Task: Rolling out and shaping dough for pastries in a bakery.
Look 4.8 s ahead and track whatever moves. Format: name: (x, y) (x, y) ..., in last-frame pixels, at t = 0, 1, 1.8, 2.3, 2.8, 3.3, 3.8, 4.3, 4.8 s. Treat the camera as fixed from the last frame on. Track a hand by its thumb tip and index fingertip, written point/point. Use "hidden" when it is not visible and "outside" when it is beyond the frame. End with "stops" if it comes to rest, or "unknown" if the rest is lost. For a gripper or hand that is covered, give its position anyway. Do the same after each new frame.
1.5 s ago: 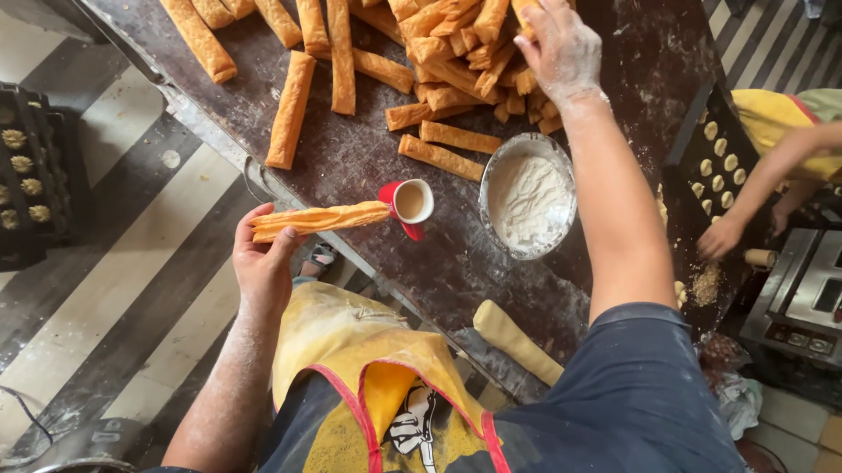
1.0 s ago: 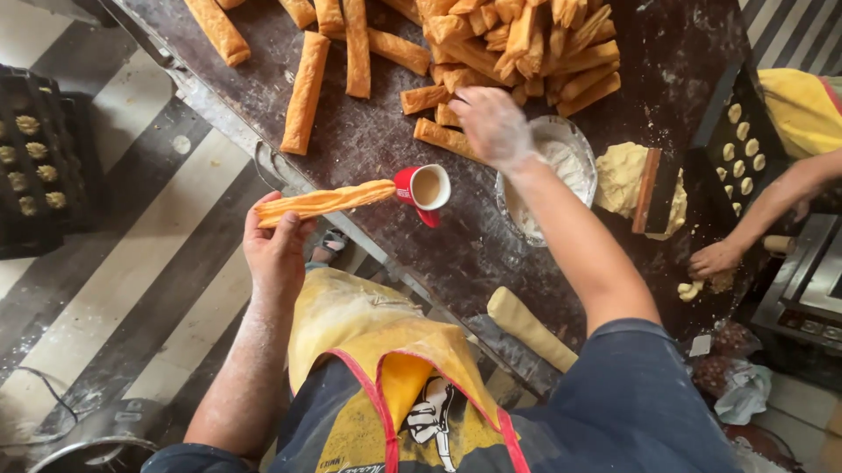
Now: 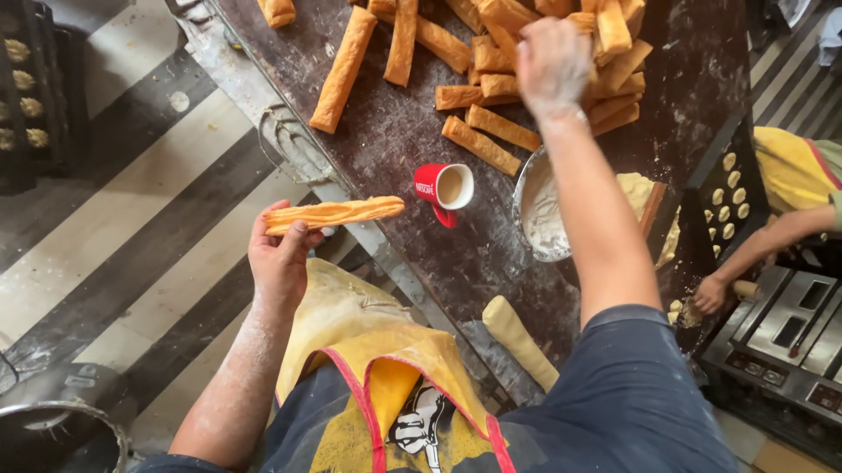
red Nescafe mug: (447, 187) (439, 198) (482, 217) (509, 241) (472, 281) (432, 343) (463, 409) outside outside
flaky golden pastry stick: (333, 214) (377, 207) (473, 233) (525, 259) (521, 329) (486, 412) outside outside outside
left hand: (298, 223)/(285, 203) (345, 219)/(329, 195) (453, 242)/(448, 208) (503, 268)/(519, 232) (500, 336)/(528, 317) (464, 416)/(510, 406) outside outside outside
right hand: (523, 45)/(533, 34) (441, 228)/(434, 227) (497, 246)/(486, 235) (521, 266)/(508, 263) (487, 311)/(465, 301) (442, 377)/(425, 370) (471, 442)/(454, 431) outside outside

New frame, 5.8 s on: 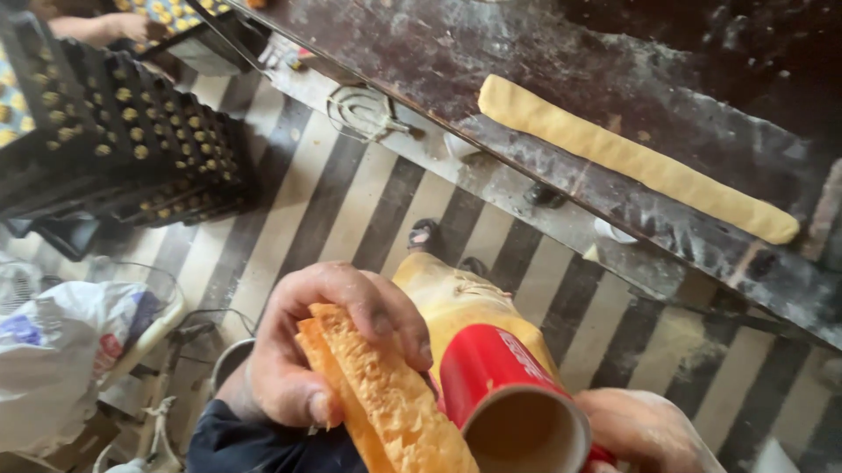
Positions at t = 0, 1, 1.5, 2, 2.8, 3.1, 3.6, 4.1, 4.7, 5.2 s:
red Nescafe mug: (510, 405) (429, 226) (389, 182) (380, 187) (374, 194) (371, 198) (369, 195) (373, 190) (378, 186) (372, 181)
flaky golden pastry stick: (382, 401) (326, 205) (330, 143) (345, 161) (348, 177) (349, 185) (346, 178) (340, 173) (323, 160) (320, 150)
left hand: (323, 403)/(372, 328) (292, 217)/(269, 165) (307, 183)/(309, 141) (340, 182)/(357, 137) (342, 193)/(354, 145) (341, 198)/(361, 152) (335, 202)/(350, 152) (334, 190)/(343, 138) (324, 174)/(334, 131) (318, 171)/(328, 124)
right hand: (583, 465)/(567, 429) (459, 264)/(449, 263) (406, 218)/(405, 216) (390, 223)/(390, 221) (379, 233)/(381, 238) (380, 239)/(380, 246) (378, 234)/(379, 231) (384, 231)/(384, 234) (383, 224)/(385, 225) (375, 217)/(377, 220)

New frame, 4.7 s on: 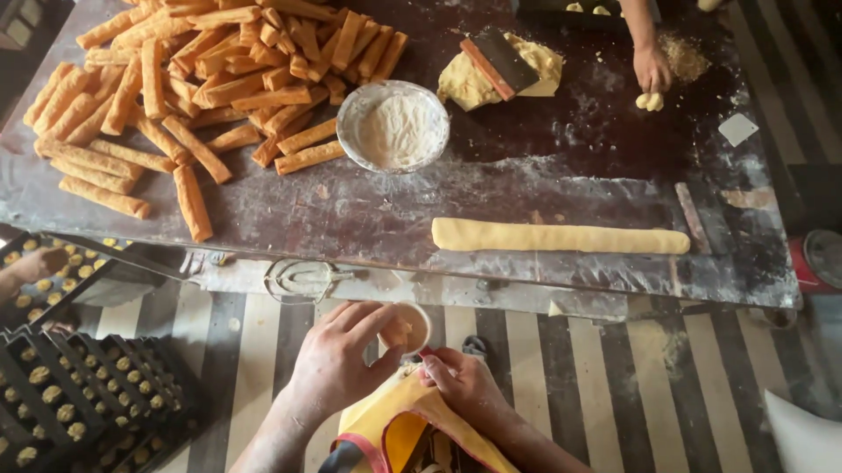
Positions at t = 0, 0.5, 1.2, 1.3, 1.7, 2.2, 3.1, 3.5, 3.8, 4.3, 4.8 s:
red Nescafe mug: (407, 328) (404, 327) (406, 323) (410, 319) (421, 317) (433, 363) (427, 466) outside (409, 427) (412, 422) (411, 368)
flaky golden pastry stick: (393, 332) (387, 326) (386, 322) (385, 320) (371, 315) (357, 364) (284, 448) (303, 448) (316, 447) (333, 438) (360, 376)
left hand: (394, 342)/(397, 307) (387, 342)/(391, 305) (385, 343)/(382, 300) (383, 338)/(373, 296) (345, 342)/(332, 295) (300, 374)/(295, 320) outside/(292, 420) outside/(311, 418) outside/(320, 426) (278, 462)/(296, 395) (351, 414)/(336, 352)
right hand: (429, 359)/(422, 357) (424, 356)/(418, 356) (429, 353)/(418, 347) (434, 351)/(425, 347) (448, 349)/(440, 347) (478, 407)/(475, 419) outside outside (457, 454)/(443, 439) (460, 453)/(455, 452) (447, 395)/(443, 401)

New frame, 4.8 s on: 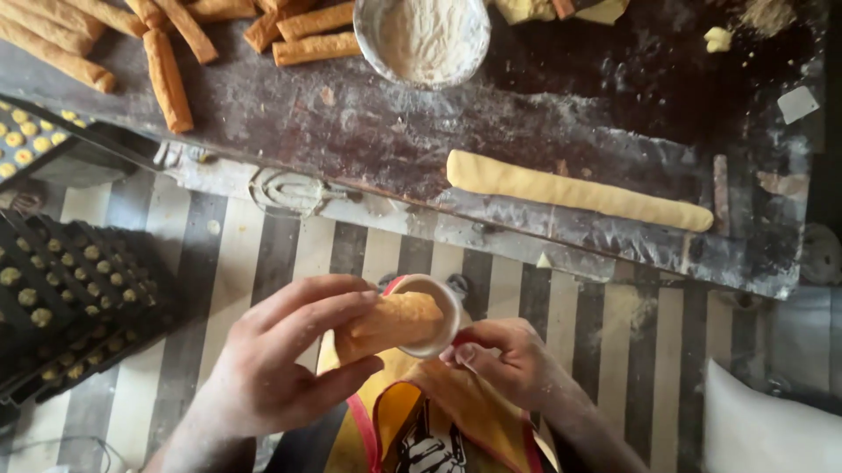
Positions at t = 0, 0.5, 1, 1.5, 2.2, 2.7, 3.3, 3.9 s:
red Nescafe mug: (422, 315) (408, 306) (409, 302) (425, 296) (495, 298) (529, 293) (534, 289) (529, 284)
flaky golden pastry stick: (388, 325) (389, 316) (393, 321) (424, 323) (511, 307) hidden hidden hidden
left hand: (373, 363)/(366, 296) (389, 347)/(390, 296) (395, 347)/(396, 298) (426, 349)/(426, 311) (537, 327)/(537, 305) (567, 315)/(565, 297) (582, 313)/(582, 295) (578, 305)/(579, 284)
right hand: (460, 348)/(451, 352) (434, 343)/(419, 338) (435, 342)/(421, 339) (457, 329)/(440, 323) (530, 324)/(512, 321) (557, 319)/(539, 322) (562, 315)/(544, 316) (563, 310)/(548, 318)

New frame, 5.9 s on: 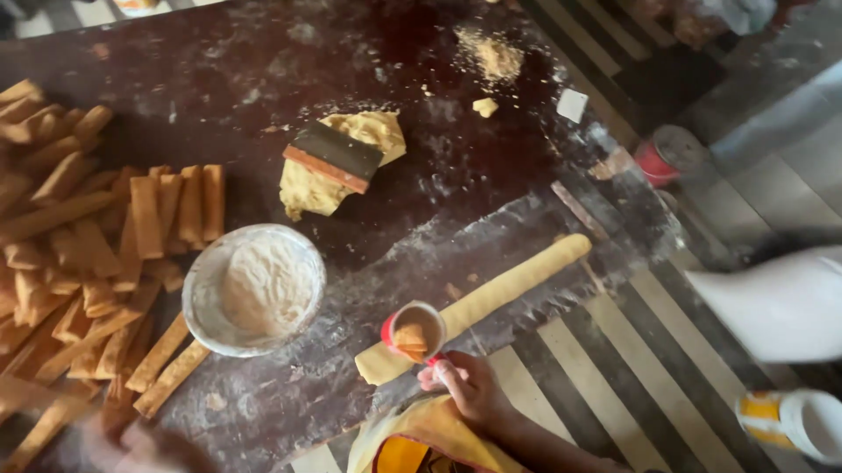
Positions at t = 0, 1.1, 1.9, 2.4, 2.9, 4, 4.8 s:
red Nescafe mug: (414, 332) (589, 257) (615, 211) (631, 187) (623, 209) (646, 194) (638, 251)
flaky golden pastry stick: (410, 340) (587, 260) (611, 216) (629, 193) (621, 214) (644, 201) hidden
golden pastry stick: hidden (555, 148) (564, 52) outside outside outside outside
right hand: (444, 364)/(431, 369) (612, 284)/(593, 286) (640, 230)/(625, 238) (658, 200)/(646, 206) (652, 223)/(643, 230) (674, 214)/(658, 221) (656, 273)/(639, 271)

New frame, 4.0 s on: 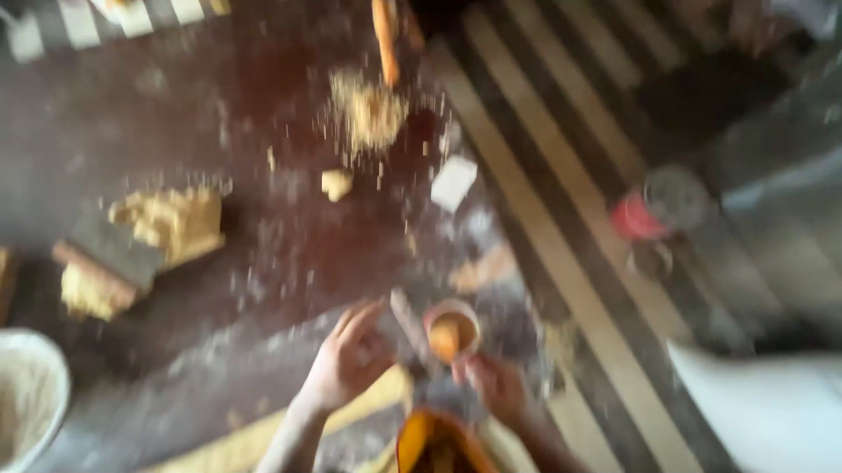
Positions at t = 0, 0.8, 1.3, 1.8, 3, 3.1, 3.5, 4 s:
red Nescafe mug: (451, 330) (430, 399) (456, 434) (490, 462) outside outside outside outside
flaky golden pastry stick: (446, 339) hidden hidden hidden outside outside outside outside
left hand: (385, 359)/(376, 311) outside outside outside outside outside outside outside
right hand: (471, 363)/(459, 366) (438, 434)/(433, 419) outside/(469, 467) outside outside outside outside outside

